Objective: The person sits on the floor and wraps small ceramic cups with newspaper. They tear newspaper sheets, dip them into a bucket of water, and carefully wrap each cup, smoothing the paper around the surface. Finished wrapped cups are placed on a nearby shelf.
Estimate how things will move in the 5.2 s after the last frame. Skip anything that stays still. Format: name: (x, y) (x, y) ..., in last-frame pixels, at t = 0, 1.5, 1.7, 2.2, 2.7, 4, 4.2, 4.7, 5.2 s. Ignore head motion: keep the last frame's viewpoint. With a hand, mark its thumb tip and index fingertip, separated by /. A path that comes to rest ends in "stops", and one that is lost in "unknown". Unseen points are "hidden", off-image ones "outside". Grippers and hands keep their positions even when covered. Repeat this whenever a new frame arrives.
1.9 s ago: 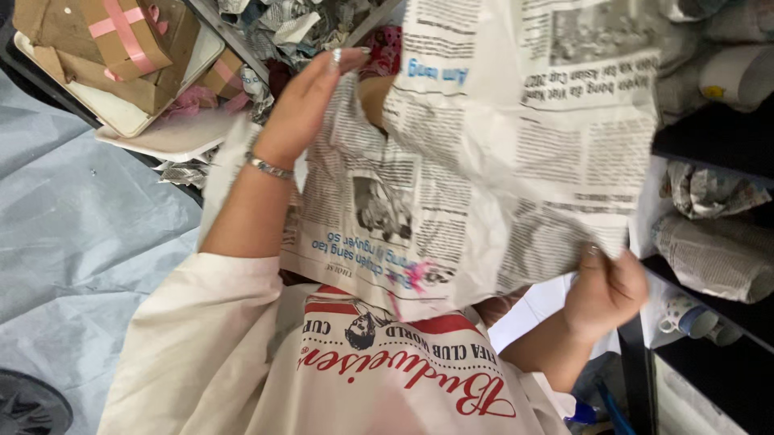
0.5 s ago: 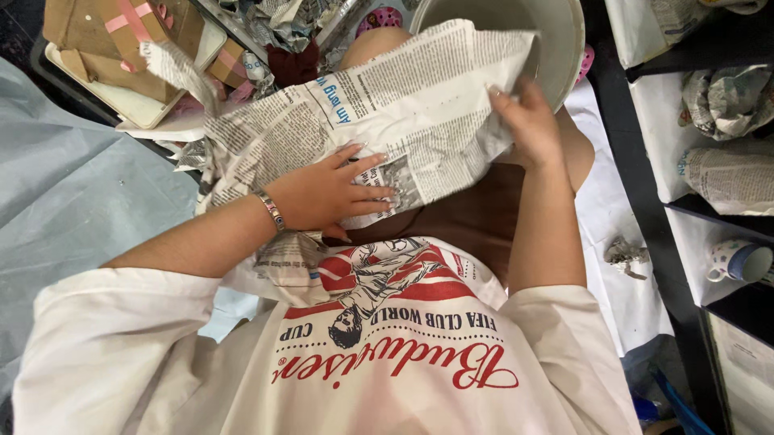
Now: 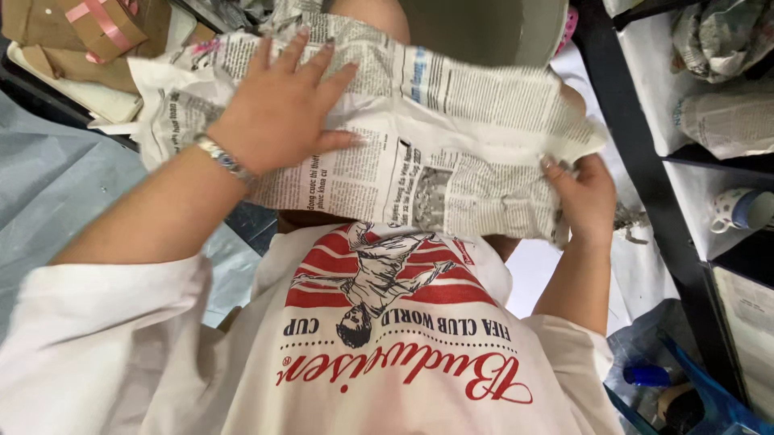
newspaper sheet with blue headline: (381, 139) (364, 132) (371, 128) (363, 128) (357, 132) (367, 137) (351, 135) (365, 139) (387, 134)
left hand: (354, 146)/(352, 68) (395, 102)/(394, 51) (390, 94)/(389, 47) (386, 89)/(390, 53) (374, 83)/(377, 51) (368, 81)/(369, 60) (367, 81)/(366, 41) (361, 72)/(357, 56) (355, 70)/(343, 64)
right hand: (545, 162)/(558, 146) (409, 85)/(418, 72) (410, 75)/(419, 68) (399, 73)/(406, 62) (413, 100)/(431, 77) (459, 104)/(468, 105) (461, 124)/(468, 97) (492, 141)/(531, 110) (563, 144)/(588, 118)

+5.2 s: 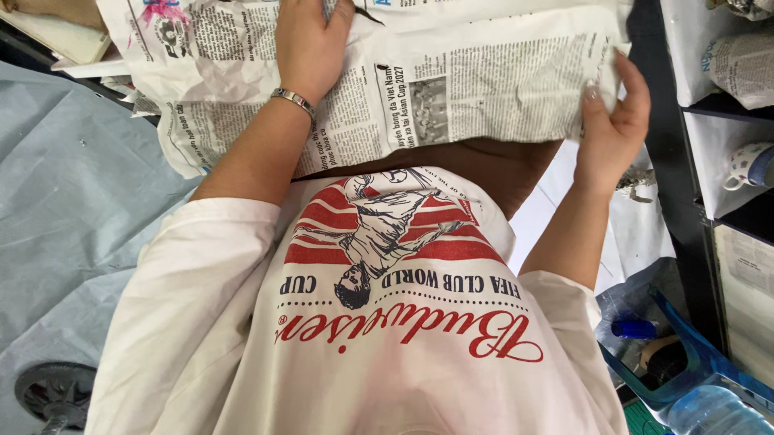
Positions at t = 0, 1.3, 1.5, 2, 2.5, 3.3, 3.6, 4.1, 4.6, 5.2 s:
newspaper sheet with blue headline: (387, 79) (658, 55) (689, 14) outside (506, 77) (462, 106) (426, 116) (391, 40) (309, 19) (366, 21)
newspaper piece with pink stain: hidden (204, 77) (159, 38) outside outside outside outside outside hidden hidden
left hand: outside outside/(305, 3) outside outside outside (365, 94)/(375, 60) (380, 110)/(393, 100) (344, 60)/(358, 35) (292, 110)/(297, 94) (379, 149)/(399, 78)
right hand: (588, 92)/(621, 60) (686, 144)/(700, 126) (664, 130)/(666, 122) (589, 140)/(586, 134) (550, 132)/(554, 119) (556, 130)/(592, 105) (449, 160)/(507, 98) (372, 161)/(479, 87) (426, 127)/(403, 81) (400, 126)/(392, 92)

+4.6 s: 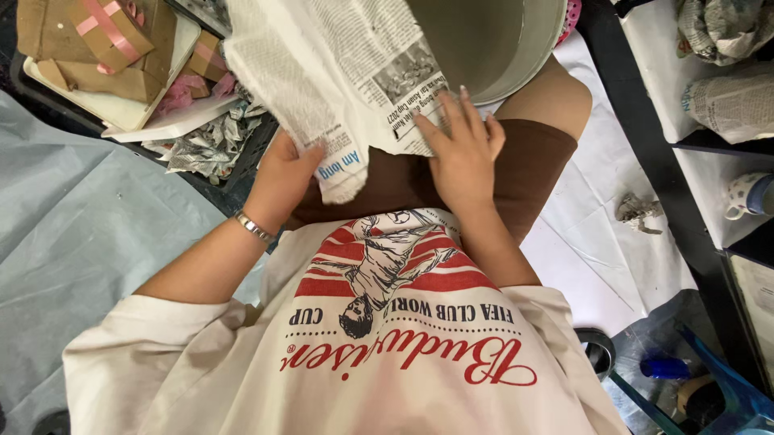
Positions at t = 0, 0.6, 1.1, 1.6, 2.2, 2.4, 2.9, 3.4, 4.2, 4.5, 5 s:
newspaper sheet with blue headline: (339, 73) (386, 70) (308, 116) (305, 139) (308, 148) (308, 148) (308, 150) (307, 150) (309, 144) (312, 146) (336, 152)
small newspaper scrap: hidden hidden hidden hidden hidden hidden hidden hidden (435, 127) (381, 91) outside
left hand: (325, 146)/(328, 134) (408, 155)/(422, 97) (389, 161)/(373, 117) (387, 138)/(392, 107) (408, 164)/(397, 96) (407, 167)/(404, 99) (406, 159)/(399, 95) (408, 162)/(400, 96) (413, 156)/(440, 120) (394, 111)/(399, 108) outside
right hand: (442, 155)/(419, 116) (418, 155)/(410, 126) (421, 152)/(412, 144) (456, 125)/(438, 80) (418, 106)/(422, 72) (415, 123)/(424, 95) (420, 117)/(425, 113) (438, 125)/(438, 120) (431, 144)/(435, 118) (408, 164)/(406, 134) (386, 199)/(384, 150)

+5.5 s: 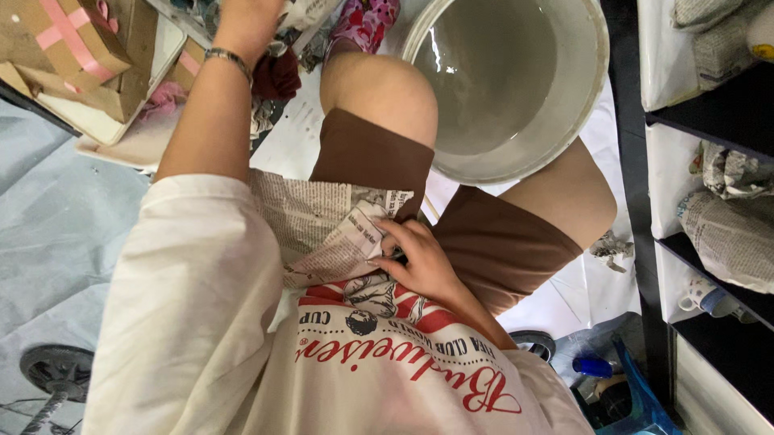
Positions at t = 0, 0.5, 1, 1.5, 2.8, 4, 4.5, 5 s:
newspaper sheet with blue headline: (327, 226) (347, 232) (375, 234) (395, 201) (384, 178) (355, 145) (360, 124) (384, 138)
white ceramic cup: (762, 33) hidden hidden hidden outside (399, 218) (389, 202) (384, 209)
right hand: (378, 267)/(379, 225) (436, 251)/(432, 245) (417, 283)/(420, 267) (463, 281)/(455, 272) (726, 79)/(753, 71) (409, 232)/(390, 224) (458, 208)/(465, 190) (453, 212)/(448, 199)

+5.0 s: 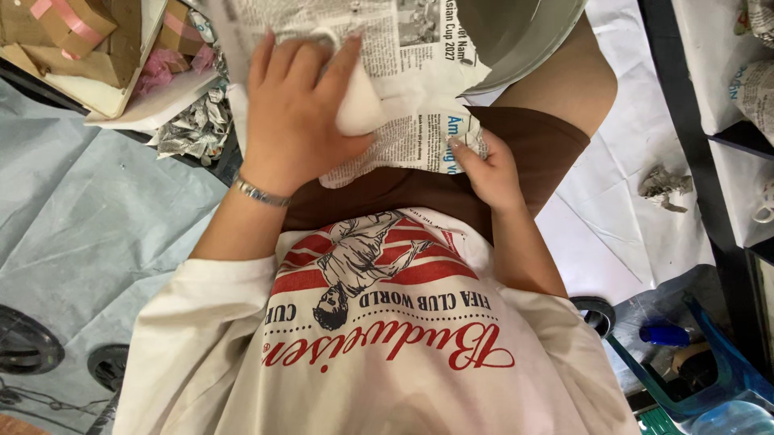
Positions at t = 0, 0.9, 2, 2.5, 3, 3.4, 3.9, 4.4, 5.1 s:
newspaper sheet with blue headline: (369, 73) (371, 74) (411, 99) (373, 54) (370, 54) (363, 61) (374, 74) (395, 85) (372, 75)
white ceramic cup: (345, 94) (335, 105) (373, 142) (372, 135) (370, 130) (368, 133) (375, 131) (376, 133) (379, 139)
left hand: (368, 133)/(356, 37) (354, 144)/(325, 53) (373, 178)/(397, 118) (369, 209)/(384, 113) (356, 180)/(374, 122) (368, 186)/(363, 115) (368, 169)/(370, 110) (369, 173)/(371, 107) (368, 185)/(373, 117)
right hand: (456, 144)/(449, 132) (399, 111)/(397, 99) (405, 174)/(421, 129) (386, 179)/(380, 141) (395, 184)/(390, 129) (398, 166)/(380, 128) (404, 184)/(409, 136) (446, 160)/(434, 151) (399, 175)/(397, 162)

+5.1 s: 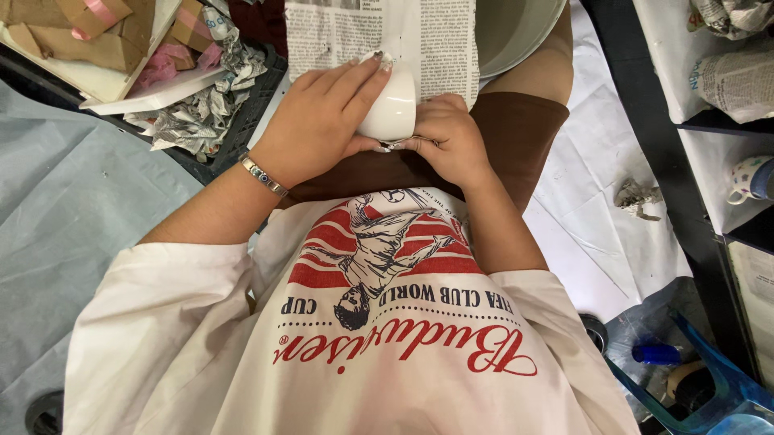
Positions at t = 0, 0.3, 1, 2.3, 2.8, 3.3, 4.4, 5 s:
newspaper sheet with blue headline: (381, 36) (366, 48) (373, 76) (406, 119) (416, 89) (397, 79) (411, 56) (549, 257)
white ceramic cup: (385, 104) (383, 118) (386, 96) hidden hidden hidden hidden (481, 219)
left hand: (372, 151)/(385, 69) (383, 166)/(370, 85) (385, 129)/(369, 91) (403, 141)/(412, 79) (401, 126)/(389, 38) (390, 104)/(372, 26) (390, 108)/(369, 35) (443, 291)/(482, 149)
right hand: (400, 146)/(399, 134) (413, 158)/(412, 148) (420, 120)/(413, 113) (429, 79)/(421, 73) (400, 175)/(406, 144) (400, 99)/(403, 68) (392, 149)/(413, 90) (474, 225)/(469, 133)

